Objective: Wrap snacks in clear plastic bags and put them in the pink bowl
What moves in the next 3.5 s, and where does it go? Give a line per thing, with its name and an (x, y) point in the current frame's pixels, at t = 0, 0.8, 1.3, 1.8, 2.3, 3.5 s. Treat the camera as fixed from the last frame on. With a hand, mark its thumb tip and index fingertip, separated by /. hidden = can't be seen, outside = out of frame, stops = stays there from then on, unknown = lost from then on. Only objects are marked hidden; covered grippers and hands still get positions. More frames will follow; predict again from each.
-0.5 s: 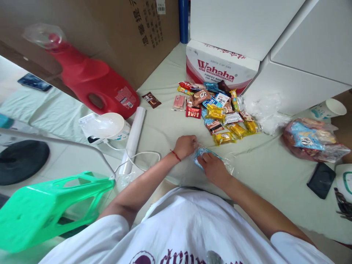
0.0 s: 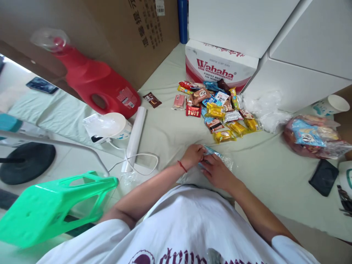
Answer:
blue snacks wrapped in clear plastic: (209, 154) (217, 162) (217, 166) (215, 166) (217, 167) outside
left hand: (205, 150)/(207, 155) (207, 155)/(207, 155) (208, 156)/(205, 147) (209, 156)/(201, 151) (210, 158)/(204, 153) (187, 165)/(192, 162)
right hand: (205, 169)/(199, 164) (238, 171)/(238, 159) (231, 193)/(224, 186) (230, 173)/(227, 168) (242, 172)/(243, 165) outside

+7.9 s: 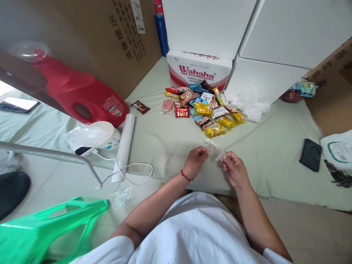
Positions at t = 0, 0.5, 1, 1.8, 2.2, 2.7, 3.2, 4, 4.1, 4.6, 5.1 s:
clear plastic sheet: (215, 150) (218, 150) (219, 154) (219, 158) (218, 155) (220, 155) (214, 154) (215, 158) (214, 163) (209, 148) (212, 151)
left hand: (211, 151)/(209, 155) (218, 153)/(215, 157) (211, 146)/(206, 150) (209, 158)/(205, 160) (208, 154)/(203, 156) (195, 143)/(189, 148) (191, 139)/(187, 146) (189, 158)/(186, 158) (183, 157)/(181, 157) (201, 162)/(208, 140) (199, 160)/(200, 160)
right hand: (223, 155)/(224, 160) (230, 154)/(228, 157) (233, 154)/(233, 156) (232, 150)/(233, 151) (226, 153)/(229, 147) (246, 150)/(244, 151) (240, 153)/(237, 152) (240, 135)/(242, 139) (236, 137)/(239, 140) (221, 135)/(224, 137) (228, 134)/(231, 137)

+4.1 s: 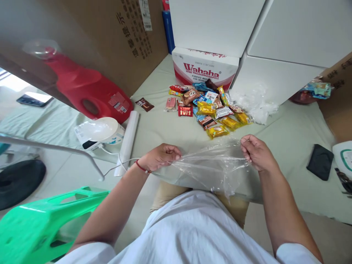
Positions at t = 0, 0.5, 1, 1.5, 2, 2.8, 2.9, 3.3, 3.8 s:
clear plastic sheet: (213, 165) (211, 149) (213, 152) (213, 154) (213, 156) (212, 157) (212, 158) (206, 161) (209, 161)
left hand: (183, 156)/(181, 157) (201, 162)/(209, 140) (199, 161)/(200, 161) (188, 157)/(195, 155) (192, 153)/(195, 148) (191, 149)/(187, 141) unknown
right hand: (238, 139)/(242, 142) (223, 136)/(227, 139) (231, 136)/(234, 139) (236, 137)/(234, 137) (202, 185)/(199, 187) (191, 181)/(183, 169) (190, 182)/(182, 170) (214, 167)/(210, 157) (226, 98)/(227, 99)

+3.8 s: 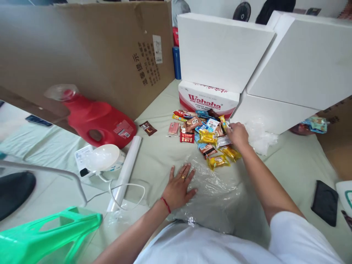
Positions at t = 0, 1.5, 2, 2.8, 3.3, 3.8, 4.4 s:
bunch of blue snack packets: (202, 114) (202, 114) (202, 114) (202, 114) (199, 122) (214, 148) (201, 185)
long yellow snack bar: (224, 123) hidden (224, 114) (198, 107) (190, 115) (182, 115) (182, 115)
left hand: (195, 189)/(196, 170) (194, 189)/(195, 171) (193, 188)/(195, 172) (194, 187)/(195, 172) (193, 186)/(195, 172) (195, 187)/(196, 171) (189, 181)/(191, 167)
right hand: (227, 129)/(229, 129) (216, 129)/(209, 127) (229, 123)/(227, 120) (206, 114)/(206, 109) (202, 118)/(203, 116) (213, 144)/(212, 146) (205, 190)/(203, 180)

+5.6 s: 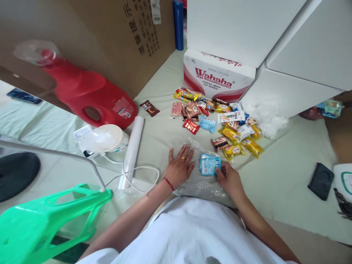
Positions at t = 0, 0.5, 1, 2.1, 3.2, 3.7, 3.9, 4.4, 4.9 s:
clear plastic sheet: (205, 176) (205, 176) (205, 176) (205, 176) (204, 185) (205, 189) (204, 188) (201, 191) (200, 192)
bunch of blue snack packets: (210, 165) (211, 164) (211, 164) (210, 164) (208, 163) (206, 167) (206, 167) (201, 167) (201, 166)
left hand: (194, 163)/(196, 150) (194, 163)/(195, 150) (194, 163)/(195, 150) (190, 161)/(193, 152) (205, 148)/(202, 150) (201, 148)/(201, 150) stops
right hand: (215, 167)/(218, 169) (214, 108)/(212, 109) (206, 98)/(206, 99) (222, 160)/(216, 155) (218, 174)/(213, 162) (221, 168)/(220, 163) (219, 169)/(221, 170) (213, 160)/(211, 157) (199, 171)/(203, 169)

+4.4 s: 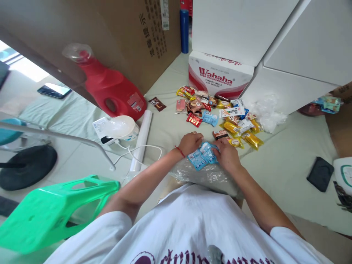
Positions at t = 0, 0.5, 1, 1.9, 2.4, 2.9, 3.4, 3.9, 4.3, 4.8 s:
clear plastic sheet: (202, 169) (201, 170) (202, 165) (201, 166) (209, 164) (215, 167) (215, 166) (213, 166) (212, 164) (210, 162)
bunch of blue snack packets: (203, 156) (203, 156) (205, 153) (206, 157) (206, 157) (208, 159) (210, 157) stops
left hand: (202, 138)/(202, 141) (203, 137)/(204, 140) (204, 137)/(205, 140) (205, 137)/(205, 140) (204, 138)/(205, 140) (203, 169)/(202, 155) (206, 160)/(204, 153) (202, 158)/(205, 158) (205, 159)/(203, 161) (205, 162)/(208, 164)
right hand: (214, 149)/(212, 147) (201, 159)/(205, 159) (192, 165)/(196, 153) (211, 149)/(207, 147) (229, 144)/(226, 145) (232, 160)/(227, 160) (233, 161)/(228, 160) (232, 170)/(225, 168) (215, 179)/(210, 178) (214, 153)/(215, 155)

